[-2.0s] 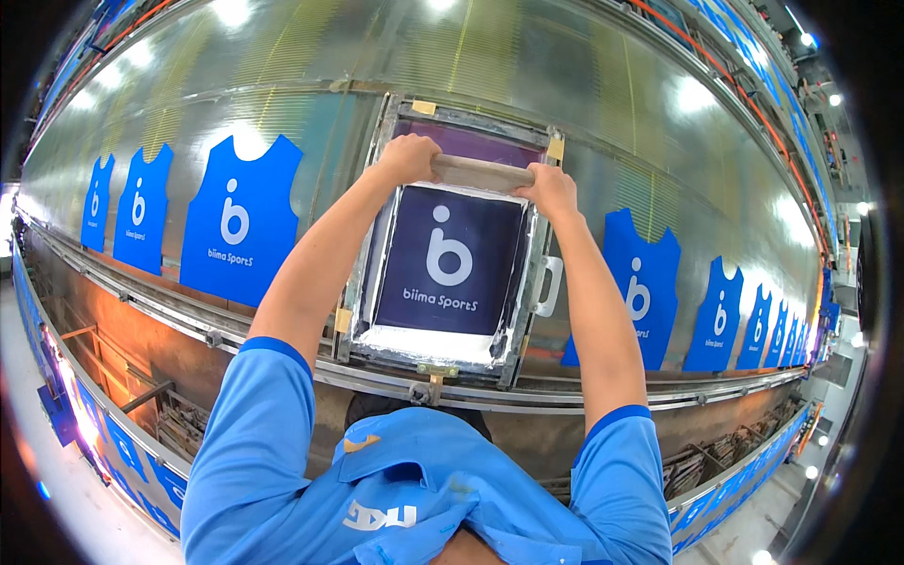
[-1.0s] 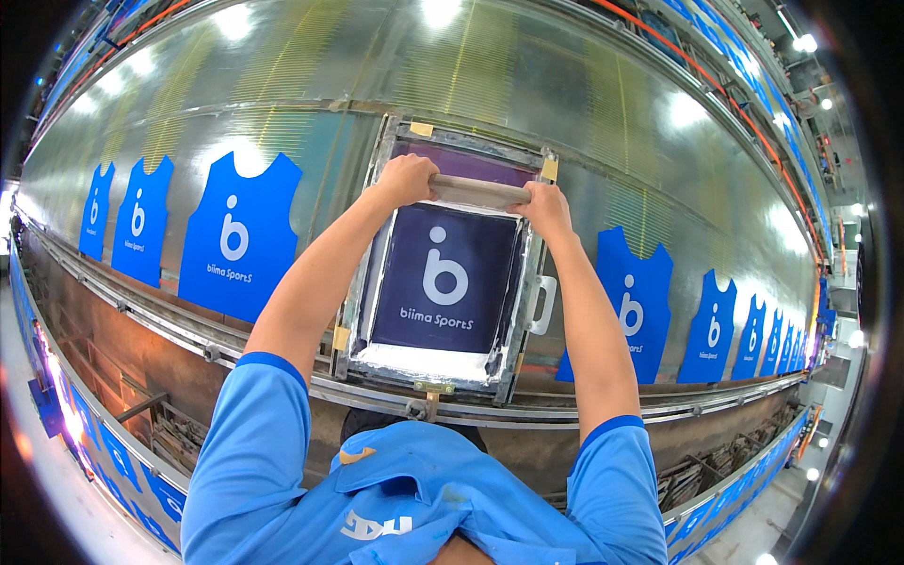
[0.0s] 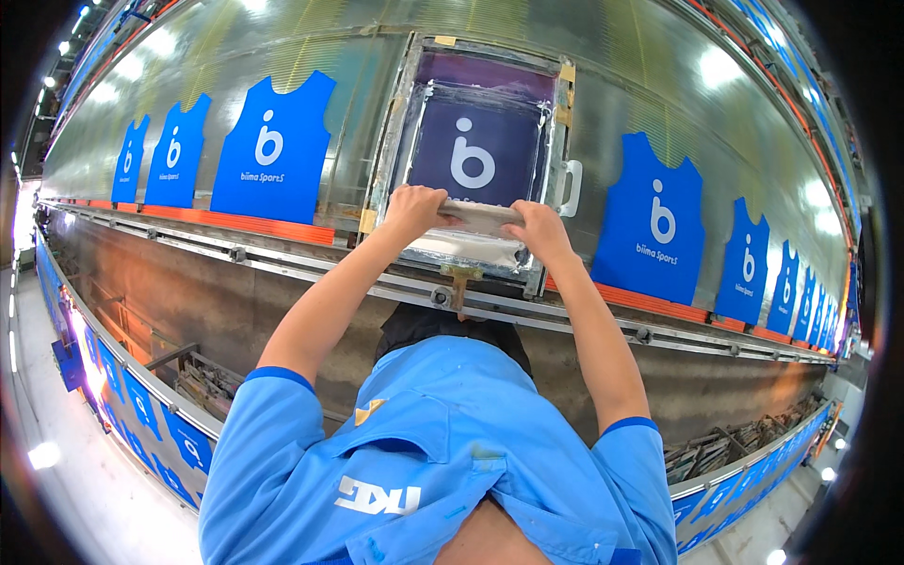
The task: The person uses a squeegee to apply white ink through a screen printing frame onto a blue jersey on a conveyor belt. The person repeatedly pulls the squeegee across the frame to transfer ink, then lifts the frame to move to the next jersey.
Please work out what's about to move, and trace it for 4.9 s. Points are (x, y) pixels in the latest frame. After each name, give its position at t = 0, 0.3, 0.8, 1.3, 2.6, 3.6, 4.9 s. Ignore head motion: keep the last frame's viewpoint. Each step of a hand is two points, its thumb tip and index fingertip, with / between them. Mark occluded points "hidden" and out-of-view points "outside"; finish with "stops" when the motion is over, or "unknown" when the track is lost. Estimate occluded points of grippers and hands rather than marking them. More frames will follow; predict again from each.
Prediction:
wooden squeegee: (479, 216) (485, 216) (507, 105) (490, 252) (303, 89) (253, 233) (278, 151)
metal screen printing frame: (476, 160) (476, 160) (476, 160) (477, 159) (283, 138) stops
left hand: (457, 227)/(438, 211) (462, 223)/(439, 206) (474, 110)/(476, 94) (444, 262)/(465, 241) (269, 107)/(276, 94) (221, 235)/(231, 222) (246, 155)/(248, 156)
right hand: (503, 232)/(517, 220) (505, 221)/(515, 217) (572, 175)/(574, 172) (587, 149)/(586, 145) (331, 97)/(337, 71) (288, 253)/(281, 232) (305, 156)/(307, 144)

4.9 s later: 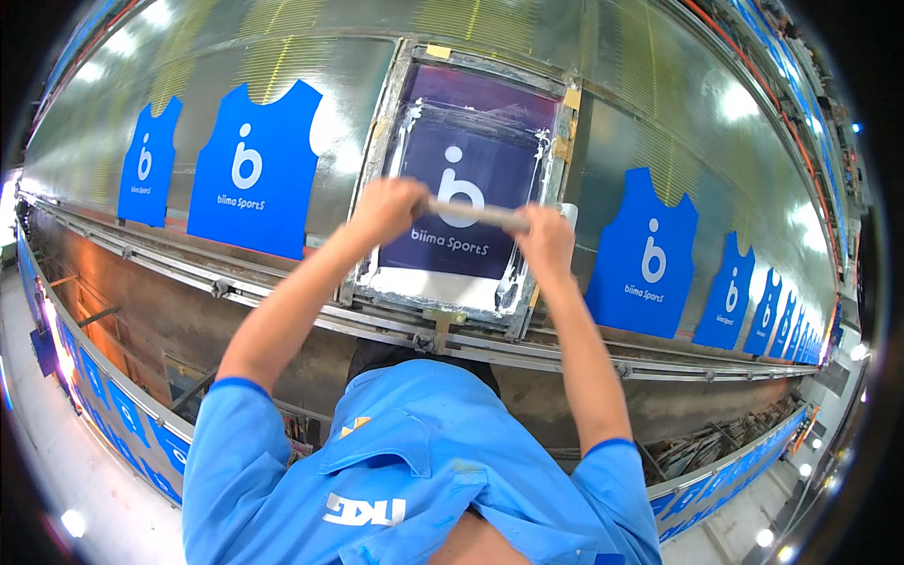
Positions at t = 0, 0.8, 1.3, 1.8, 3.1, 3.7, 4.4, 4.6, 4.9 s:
wooden squeegee: (473, 215) (454, 261) (461, 259) (505, 129) (268, 253) (273, 122) (259, 199) (247, 240) (236, 268)
metal screen printing frame: (463, 189) (463, 189) (463, 189) (463, 189) (269, 159) (257, 159) stops
left hand: (413, 207)/(416, 208) (400, 252)/(401, 252) (442, 269)/(418, 246) (476, 139)/(455, 119) (234, 256)/(240, 246) (239, 137)/(246, 125) (230, 203)/(235, 192) (217, 237)/(226, 229) (201, 266)/(214, 252)
right hand: (514, 230)/(522, 219) (497, 276)/(503, 265) (481, 271)/(502, 257) (582, 202)/(588, 199) (369, 151)/(373, 151) (334, 153)/(342, 134) (281, 206)/(289, 198) (275, 246)/(275, 236) (269, 291)/(259, 267)

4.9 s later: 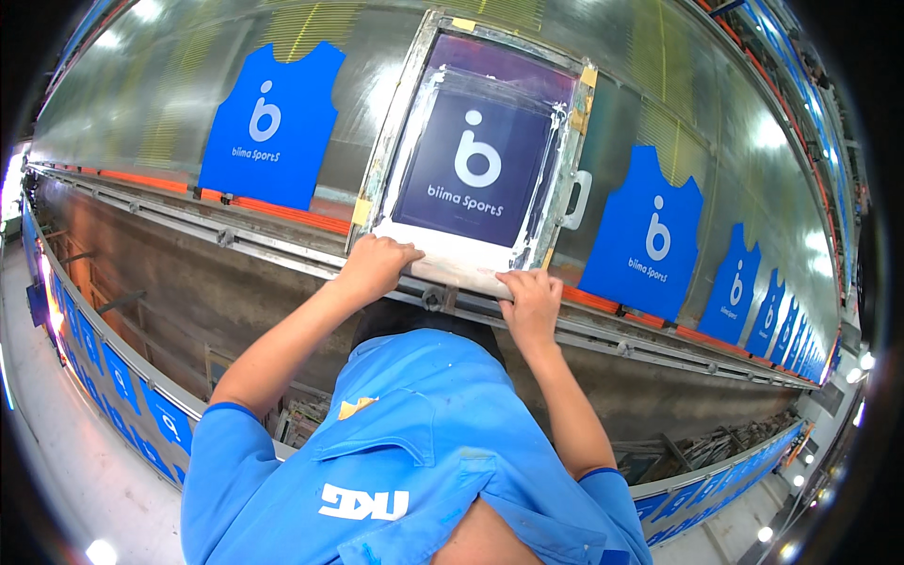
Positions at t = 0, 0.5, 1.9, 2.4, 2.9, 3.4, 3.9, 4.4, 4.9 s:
wooden squeegee: (460, 274) (515, 92) (496, 146) (466, 232) (484, 215) (462, 213) (517, 97) (483, 239) (343, 210)
metal screen printing frame: (477, 153) (477, 153) (477, 153) (477, 153) (477, 153) (477, 153) (477, 153) (482, 151) (353, 121)
left hand: (393, 266)/(418, 250) (469, 92)/(471, 78) (451, 140)/(451, 128) (418, 228)/(420, 215) (461, 221)/(449, 191) (438, 223)/(420, 191) (484, 96)/(484, 81) (436, 240)/(460, 225) (307, 216)/(299, 203)
right hand: (504, 302)/(502, 276) (545, 115)/(559, 106) (531, 164)/(545, 156) (506, 250)/(513, 236) (511, 237)/(523, 219) (489, 231)/(500, 215) (572, 179)/(577, 176) (578, 156)/(583, 152) (473, 117)/(472, 118)

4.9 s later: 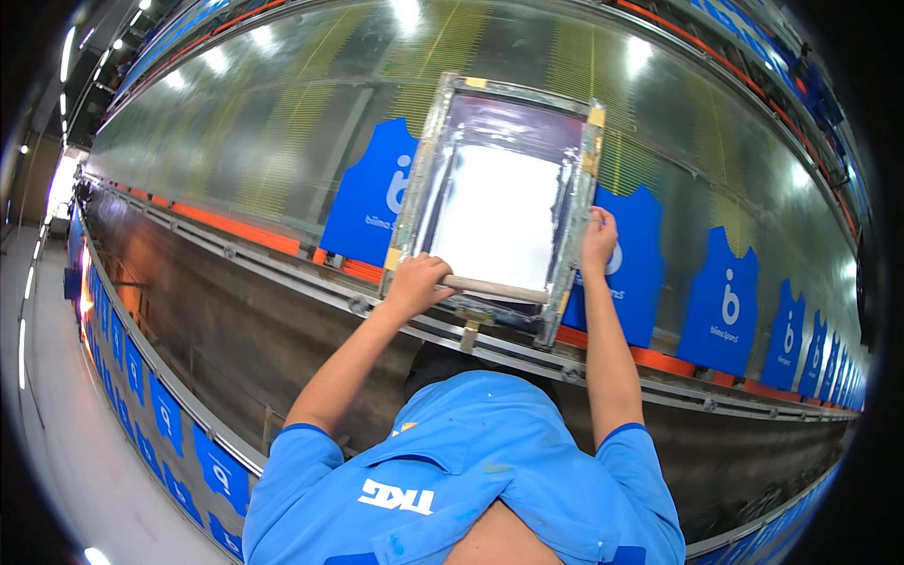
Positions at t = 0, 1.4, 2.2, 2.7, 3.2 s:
wooden squeegee: (490, 290) (432, 182) (396, 235) (461, 128) (408, 267)
metal screen printing frame: (497, 206) (420, 188) stops
left hand: (452, 291)/(445, 278) (394, 182)/(399, 173) (347, 236)/(364, 224) (416, 117)/(430, 115) (365, 244)/(381, 242)
right hand: (597, 210)/(594, 210) (465, 199)/(473, 193) (444, 257)/(437, 234) (494, 148)/(498, 142) (442, 302)/(443, 278)

